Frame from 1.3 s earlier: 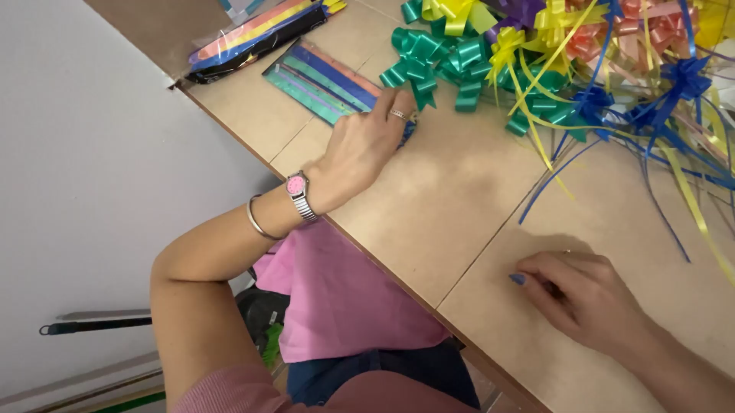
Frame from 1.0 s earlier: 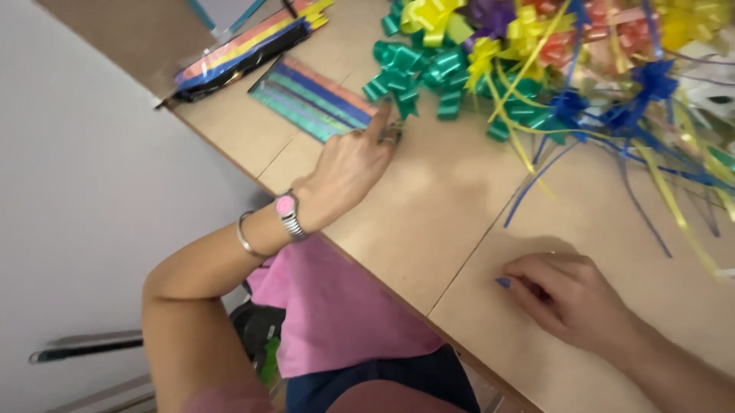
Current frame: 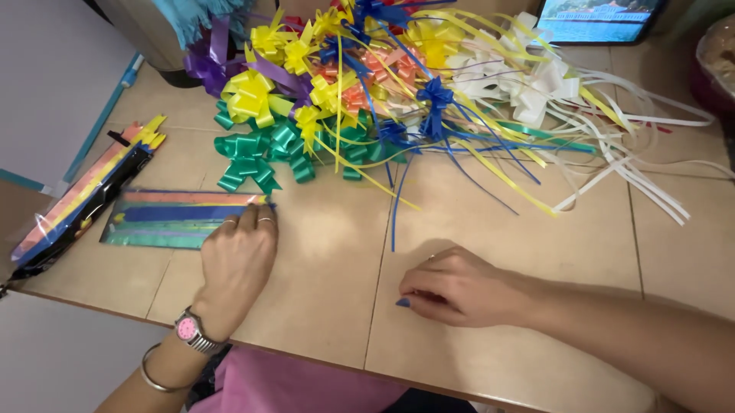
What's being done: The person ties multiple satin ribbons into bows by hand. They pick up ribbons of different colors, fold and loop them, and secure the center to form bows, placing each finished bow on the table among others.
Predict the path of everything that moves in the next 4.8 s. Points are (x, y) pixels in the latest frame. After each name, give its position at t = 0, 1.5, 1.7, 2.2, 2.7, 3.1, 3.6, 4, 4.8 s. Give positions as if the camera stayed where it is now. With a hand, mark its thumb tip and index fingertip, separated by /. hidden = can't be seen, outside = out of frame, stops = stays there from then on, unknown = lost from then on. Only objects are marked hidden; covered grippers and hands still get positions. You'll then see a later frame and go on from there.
blue satin pull-bow ribbon: hidden (470, 291) (472, 289) (471, 287) (470, 293) (457, 279) (451, 281) (439, 287) (440, 290)
flat clear packet of ribbon strips: (185, 220) (169, 223) stops
left hand: (263, 218)/(262, 216) (409, 233)/(405, 219) (409, 226)/(403, 211) (399, 227)/(393, 220) (412, 246)/(400, 243) (401, 227)/(402, 221) (400, 230)/(395, 200) (398, 232)/(399, 224) (393, 223)/(393, 219)
right hand: (404, 298)/(407, 300) (419, 247)/(415, 210) (420, 245)/(414, 221) (427, 230)/(421, 214) (423, 239)/(420, 234) (425, 233)/(423, 218) (427, 242)/(422, 226) (420, 244)/(419, 216) (416, 248)/(403, 238)

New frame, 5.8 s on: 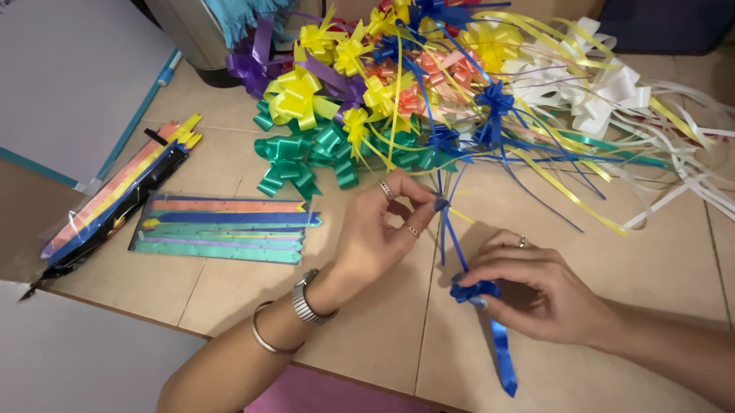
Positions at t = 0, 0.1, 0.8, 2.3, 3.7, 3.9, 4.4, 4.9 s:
blue satin pull-bow ribbon: (478, 293) (481, 295) (489, 272) (502, 274) (490, 277) (490, 275) (491, 271) (476, 275)
left hand: (433, 202)/(429, 205) (435, 204)/(430, 206) (378, 174)/(365, 140) (486, 291)/(493, 277) (477, 269)/(477, 263) (473, 266)/(474, 264) (475, 267)/(476, 264) (474, 257)/(478, 256)
right hand: (476, 301)/(459, 281) (478, 305)/(461, 286) (493, 282)/(477, 266) (487, 272)/(490, 268) (487, 268)/(487, 265) (491, 262)/(489, 256) (492, 258)/(485, 251) (486, 259)/(484, 248)

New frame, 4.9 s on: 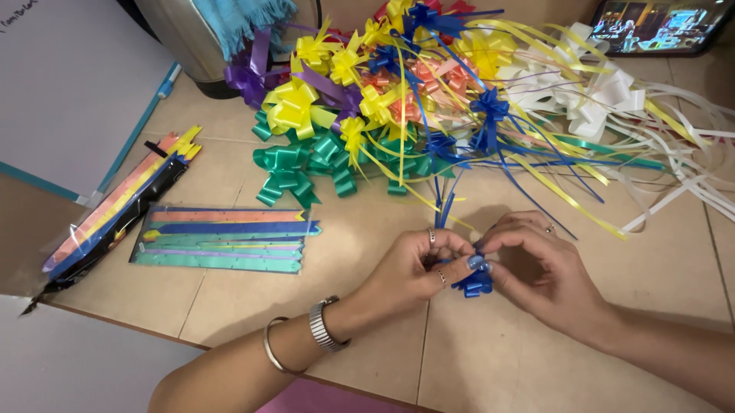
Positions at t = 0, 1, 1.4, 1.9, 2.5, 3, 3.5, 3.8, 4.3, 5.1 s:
blue satin pull-bow ribbon: (475, 280) (479, 285) (479, 290) (447, 234) (429, 214) (424, 183) (473, 228) (492, 241) (486, 261) (491, 257)
left hand: (473, 262)/(477, 261) (474, 269)/(475, 267) (472, 269)/(474, 270) (438, 222)/(446, 221) (376, 176)/(379, 162) (397, 193)/(403, 174) (449, 255)/(472, 258) (470, 280)/(474, 284) (486, 313)/(499, 314) (433, 250)/(435, 226)
right hand: (486, 264)/(483, 252) (487, 279)/(475, 267) (488, 287)/(477, 279) (545, 284)/(507, 318) (532, 300)/(537, 335) (596, 362)/(497, 280) (499, 252)/(479, 245) (503, 258)/(472, 252) (497, 272)/(474, 262) (507, 268)/(475, 289)

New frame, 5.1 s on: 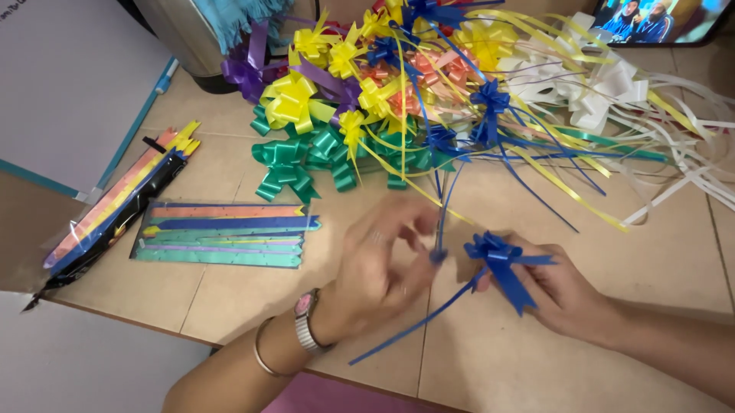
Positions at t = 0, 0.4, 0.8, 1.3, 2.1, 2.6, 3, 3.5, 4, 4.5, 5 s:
blue satin pull-bow ribbon: (495, 252) (484, 272) (486, 268) (458, 239) (453, 238) (447, 217) (437, 206) (406, 174) (281, 80) (308, 133) (297, 135)
left hand: (436, 245)/(438, 221) (476, 286)/(485, 248) (475, 284)/(496, 240) (449, 250)/(456, 232) (449, 248)/(466, 229) (436, 216)/(445, 206) (435, 207)/(442, 209) (406, 179)/(412, 163) (281, 109)/(261, 70) (297, 148)/(284, 82) (294, 148)/(287, 87)
right hand: (511, 263)/(478, 284) (495, 276)/(479, 272) (508, 271)/(492, 248) (490, 265)/(470, 266) (497, 256)/(477, 241) (532, 261)/(516, 282) (529, 269)/(523, 289) (553, 266)/(548, 258) (535, 282)/(537, 267) (525, 286)/(524, 273) (513, 289)/(512, 276)

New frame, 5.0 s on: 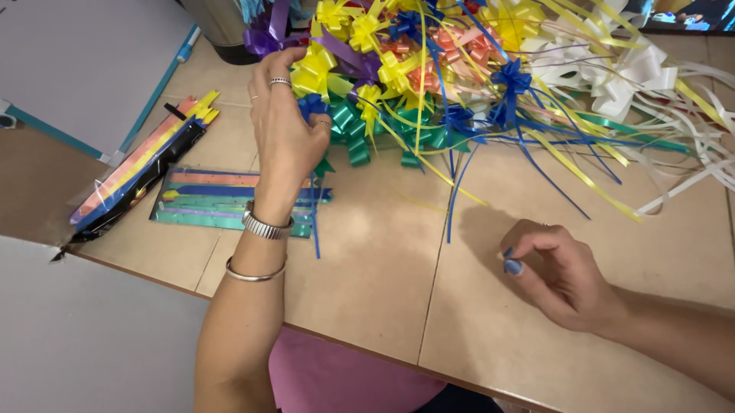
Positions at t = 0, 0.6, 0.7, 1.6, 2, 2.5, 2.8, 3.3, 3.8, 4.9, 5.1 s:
blue satin pull-bow ribbon: (311, 108) (306, 108) (276, 93) stops
left hand: (307, 119)/(304, 56) (308, 104)/(294, 59) (305, 104)/(292, 65) (349, 141)/(327, 108) (305, 126)/(299, 116) (335, 197)/(303, 178) (315, 192)/(332, 170) (322, 180)/(332, 191) (317, 175)/(328, 184) (333, 160)/(335, 169) (339, 159)/(331, 165)
right hand: (516, 267)/(516, 254) (508, 268)/(507, 253) (507, 268)/(506, 253) (499, 267)/(493, 249) (502, 265)/(494, 247) (497, 259)/(496, 237) (497, 258)/(497, 242) (484, 261)/(483, 247) (493, 264)/(485, 253) stops

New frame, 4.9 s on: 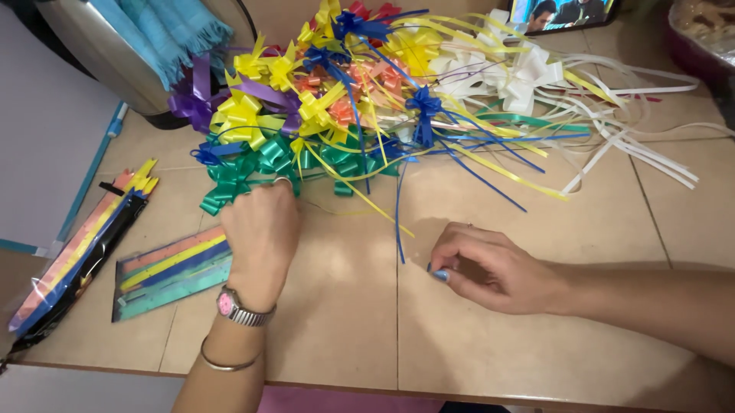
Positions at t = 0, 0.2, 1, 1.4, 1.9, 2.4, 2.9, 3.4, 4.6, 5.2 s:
mint green satin ribbon: hidden hidden (349, 248) (437, 252) (376, 267) (380, 273) (415, 225) (371, 191) (362, 252) (334, 278)
left hand: (279, 204)/(283, 211) (284, 201)/(277, 209) (305, 232)/(330, 233) (330, 195)/(341, 205) (321, 185)/(326, 202) (327, 191)/(333, 202) (324, 189)/(334, 188) (292, 165)/(294, 166) (438, 243)/(416, 239) (438, 236)/(439, 227)
right hand: (441, 272)/(433, 269) (441, 271)/(433, 268) (435, 290)/(419, 271) (461, 193)/(449, 161) (566, 25)/outside (552, 43)/(573, 4) (471, 200)/(451, 138) (450, 227)/(433, 210) (455, 246)/(453, 225) (462, 242)/(452, 211)

